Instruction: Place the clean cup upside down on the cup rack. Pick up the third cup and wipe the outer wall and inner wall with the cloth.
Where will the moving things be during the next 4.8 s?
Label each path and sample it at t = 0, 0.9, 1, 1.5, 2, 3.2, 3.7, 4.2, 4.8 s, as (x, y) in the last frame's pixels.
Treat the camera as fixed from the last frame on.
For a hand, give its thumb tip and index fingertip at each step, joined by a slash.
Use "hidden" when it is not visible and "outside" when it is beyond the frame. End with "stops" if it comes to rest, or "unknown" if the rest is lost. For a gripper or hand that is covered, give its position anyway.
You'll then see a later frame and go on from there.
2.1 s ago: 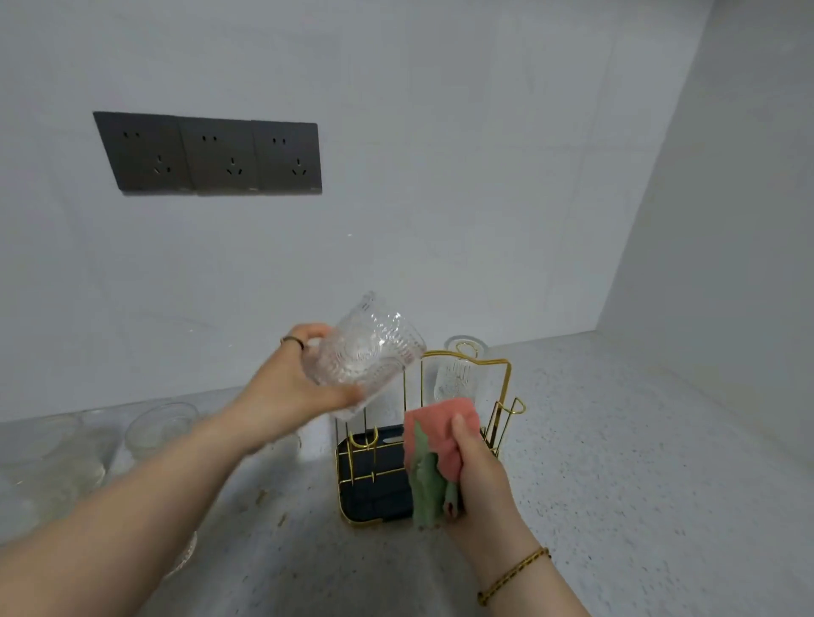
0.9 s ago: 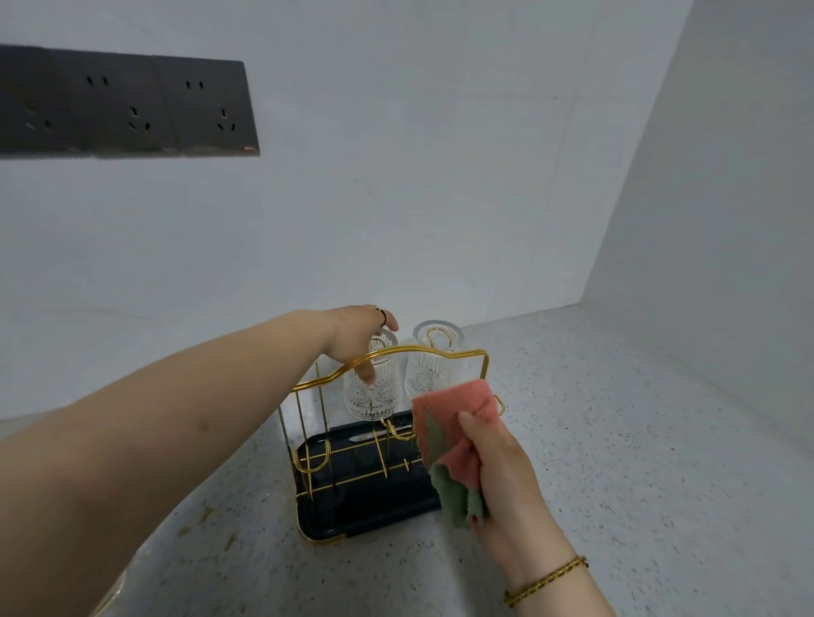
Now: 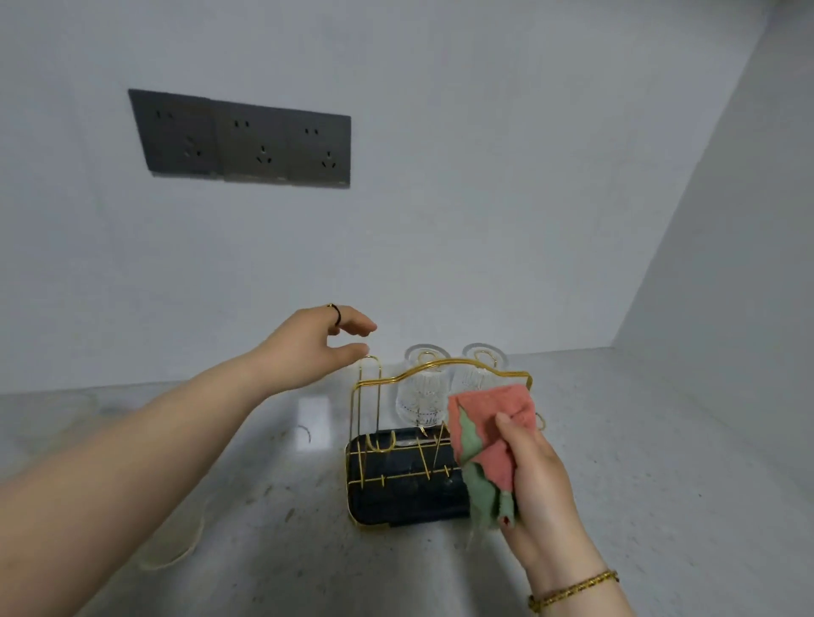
clear embossed glass cup: (168, 532) (157, 507) (161, 505) (156, 515) (118, 495) (68, 491) (80, 494) (145, 456) (89, 472)
pink and green cloth: (487, 445) (249, 484) (249, 479) (243, 483) (149, 489) (85, 499) (90, 480) (189, 487) (149, 470)
left hand: (369, 344)/(384, 329) (180, 551)/(116, 492) (184, 543)/(129, 484) (175, 522)/(136, 487) (141, 466)/(117, 483) (96, 453)/(112, 420) (105, 460)/(117, 449) (120, 420)/(103, 396) (54, 450)/(152, 440)
right hand: (488, 413)/(476, 402) (256, 445)/(244, 439) (255, 442)/(244, 434) (250, 448)/(230, 442) (114, 448)/(114, 440) (35, 494)/(105, 385) (44, 480)/(112, 365) (172, 446)/(152, 435) (112, 442)/(132, 383)

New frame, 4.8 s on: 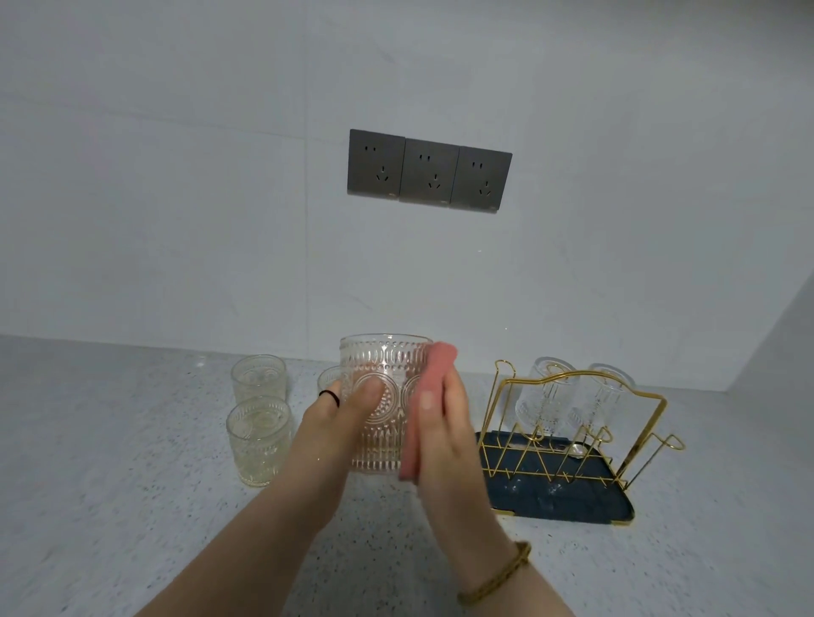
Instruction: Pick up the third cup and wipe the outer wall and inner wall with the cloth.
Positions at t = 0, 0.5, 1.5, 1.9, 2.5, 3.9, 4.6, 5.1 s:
clear embossed glass cup: (384, 402) (377, 395) (374, 420) (368, 415) (377, 426) (356, 423) (370, 413) (379, 417)
pink and green cloth: (422, 407) (403, 414) (414, 400) (406, 407) (428, 376) (385, 409) (425, 419) (406, 419)
left hand: (405, 377)/(401, 391) (398, 386)/(395, 367) (383, 370)/(389, 375) (368, 356)/(391, 367) (377, 368)/(390, 374) (377, 365)/(420, 368) (356, 364)/(399, 372) (356, 362)/(378, 382)
right hand: (407, 383)/(405, 347) (380, 405)/(410, 342) (391, 384)/(407, 333) (349, 413)/(416, 328) (411, 358)/(416, 317) (365, 410)/(401, 337) (412, 390)/(377, 372) (382, 419)/(421, 361)

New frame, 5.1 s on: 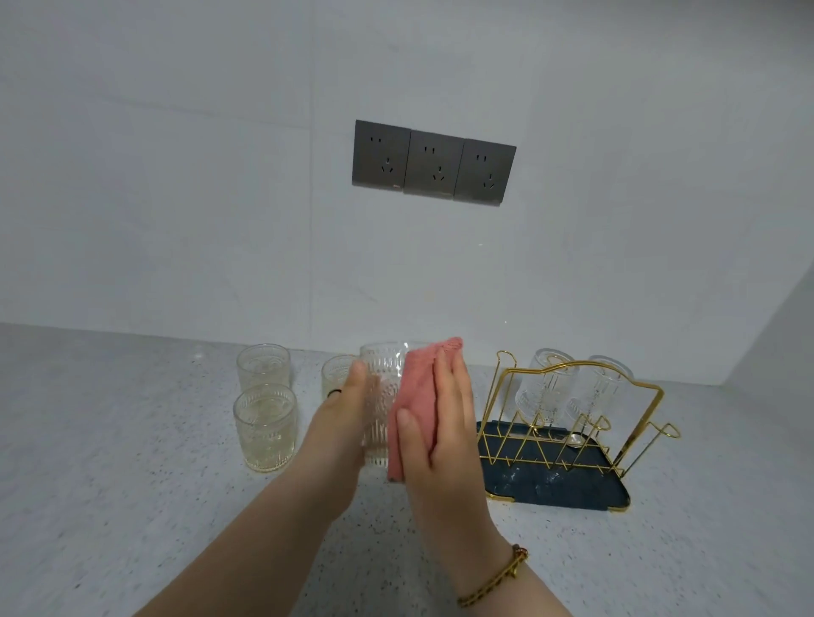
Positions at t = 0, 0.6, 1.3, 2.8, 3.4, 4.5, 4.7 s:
clear embossed glass cup: (387, 402) (371, 405) (378, 399) (386, 397) (383, 390) (403, 428) (401, 437)
pink and green cloth: (416, 401) (403, 395) (427, 380) (438, 367) (420, 386) (470, 364) (438, 392)
left hand: (366, 348)/(385, 368) (364, 357)/(419, 370) (349, 343)/(409, 355) (371, 354)/(426, 356) (394, 365)/(413, 408) (400, 444)/(422, 436) (408, 456)/(437, 440)
right hand: (392, 401)/(431, 345) (383, 401)/(421, 331) (413, 368)/(388, 346) (421, 344)/(388, 336) (400, 391)/(433, 333) (465, 347)/(461, 336) (405, 420)/(418, 383)

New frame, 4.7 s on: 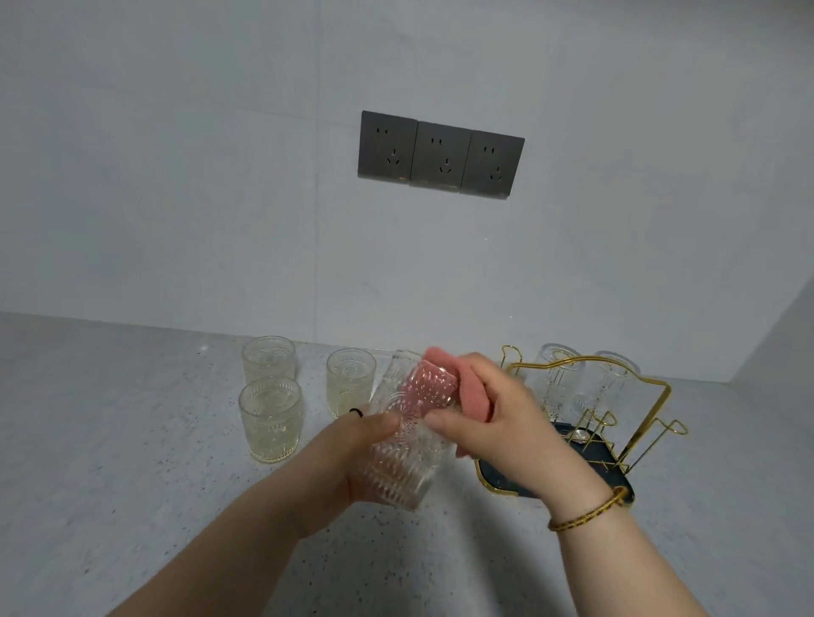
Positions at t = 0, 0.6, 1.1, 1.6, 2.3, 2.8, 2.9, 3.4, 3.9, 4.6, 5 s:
clear embossed glass cup: (407, 430) (408, 433) (405, 420) (397, 436) (394, 436) (387, 435) (384, 446) (389, 427) (386, 430) (370, 436) (369, 451)
pink and green cloth: (445, 385) (431, 443) (421, 432) (409, 443) (380, 456) (392, 450) (369, 469) (391, 438) (395, 441) (375, 453) (381, 461)
left hand: (415, 449)/(443, 433) (399, 403)/(418, 406) (389, 414)/(401, 383) (363, 424)/(393, 385) (365, 396)/(399, 404) (373, 393)/(392, 401) (364, 397)/(391, 408) (348, 380)/(389, 371) (352, 405)/(397, 400) (344, 391)/(374, 403) (327, 444)/(367, 411)
right hand: (411, 413)/(424, 376) (409, 480)/(396, 465) (390, 446)/(367, 437) (405, 458)/(382, 434) (372, 475)/(395, 486) (364, 490)/(365, 499) (365, 495)/(386, 505) (366, 475)/(379, 483) (370, 457)/(376, 454) (346, 493)/(360, 499) (363, 446)/(377, 470)

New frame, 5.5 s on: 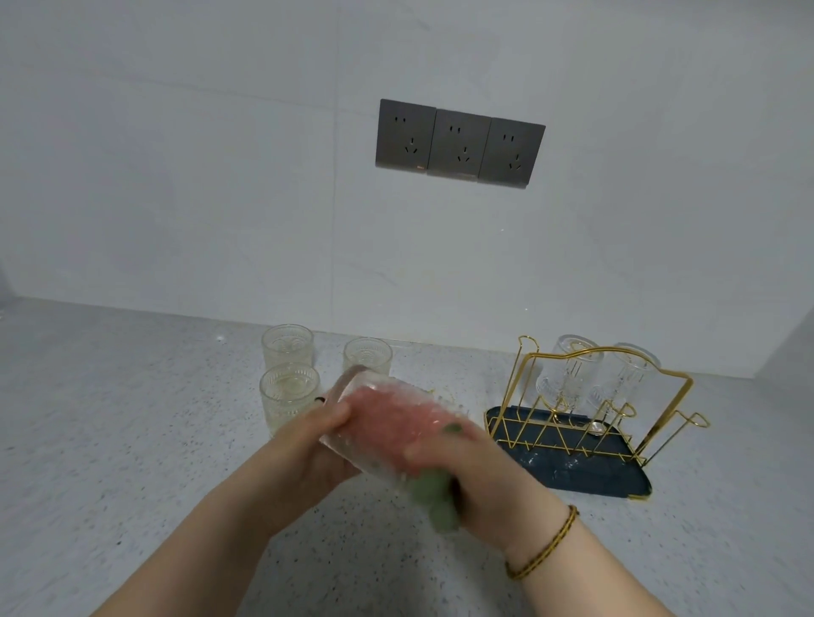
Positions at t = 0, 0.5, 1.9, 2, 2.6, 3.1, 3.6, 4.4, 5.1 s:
clear embossed glass cup: (394, 430) (392, 429) (375, 436) (378, 436) (386, 462) (344, 365) (369, 384) (375, 387) (388, 426)
pink and green cloth: (406, 441) (386, 446) (384, 446) (385, 450) (423, 401) (436, 430) (434, 448) (430, 466) (426, 397)
left hand: (371, 402)/(407, 391) (369, 388)/(396, 403) (374, 416)/(391, 418) (357, 405)/(387, 416) (382, 523)/(414, 471) (386, 417)/(381, 362) (417, 444)/(389, 388) (412, 453)/(377, 382) (403, 481)/(376, 403)
right hand: (375, 456)/(377, 442) (373, 468)/(361, 456) (368, 486)/(360, 483) (378, 479)/(366, 469) (402, 399)/(400, 387) (474, 387)/(415, 385) (478, 379)/(402, 394) (460, 402)/(404, 409) (421, 439)/(394, 351)

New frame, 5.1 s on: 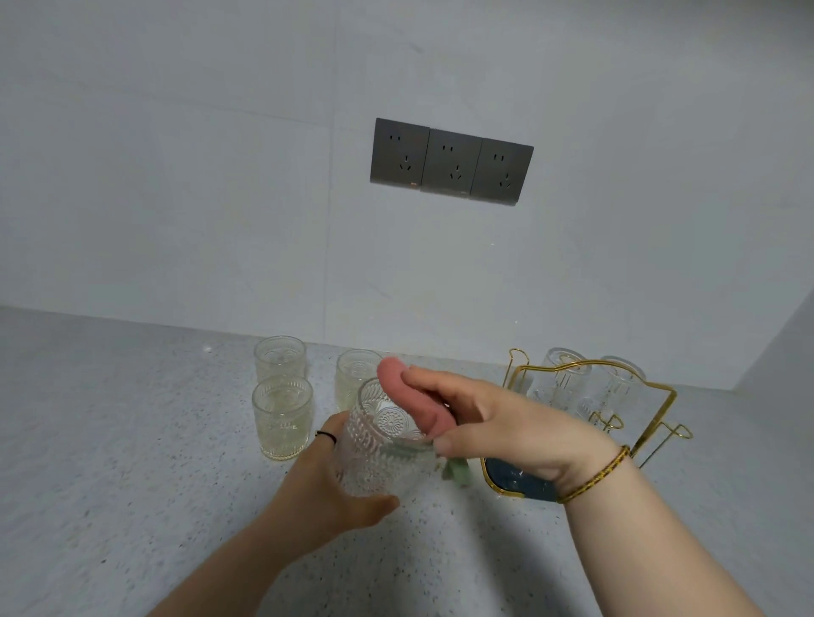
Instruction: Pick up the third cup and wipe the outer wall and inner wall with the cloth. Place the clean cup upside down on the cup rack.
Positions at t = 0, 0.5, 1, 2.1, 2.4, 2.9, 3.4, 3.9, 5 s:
clear embossed glass cup: (384, 439) (385, 450) (394, 452) (395, 449) (399, 433) (395, 447) (393, 460) (404, 457) (522, 344)
pink and green cloth: (422, 410) (404, 411) (410, 395) (416, 392) (441, 417) (438, 417) (429, 412) (450, 451) (574, 442)
left hand: (399, 494)/(372, 416) (406, 516)/(383, 429) (364, 407)/(399, 419) (346, 411)/(409, 447) (384, 451)/(387, 396) (380, 420)/(395, 411) (362, 413)/(403, 429) (397, 460)/(376, 395) (547, 341)/(538, 298)
right hand: (418, 452)/(391, 364) (398, 415)/(378, 357) (403, 398)/(392, 393) (408, 397)/(396, 390) (418, 396)/(415, 402) (419, 407)/(413, 409) (415, 413)/(410, 409) (431, 428)/(425, 431) (580, 425)/(555, 428)

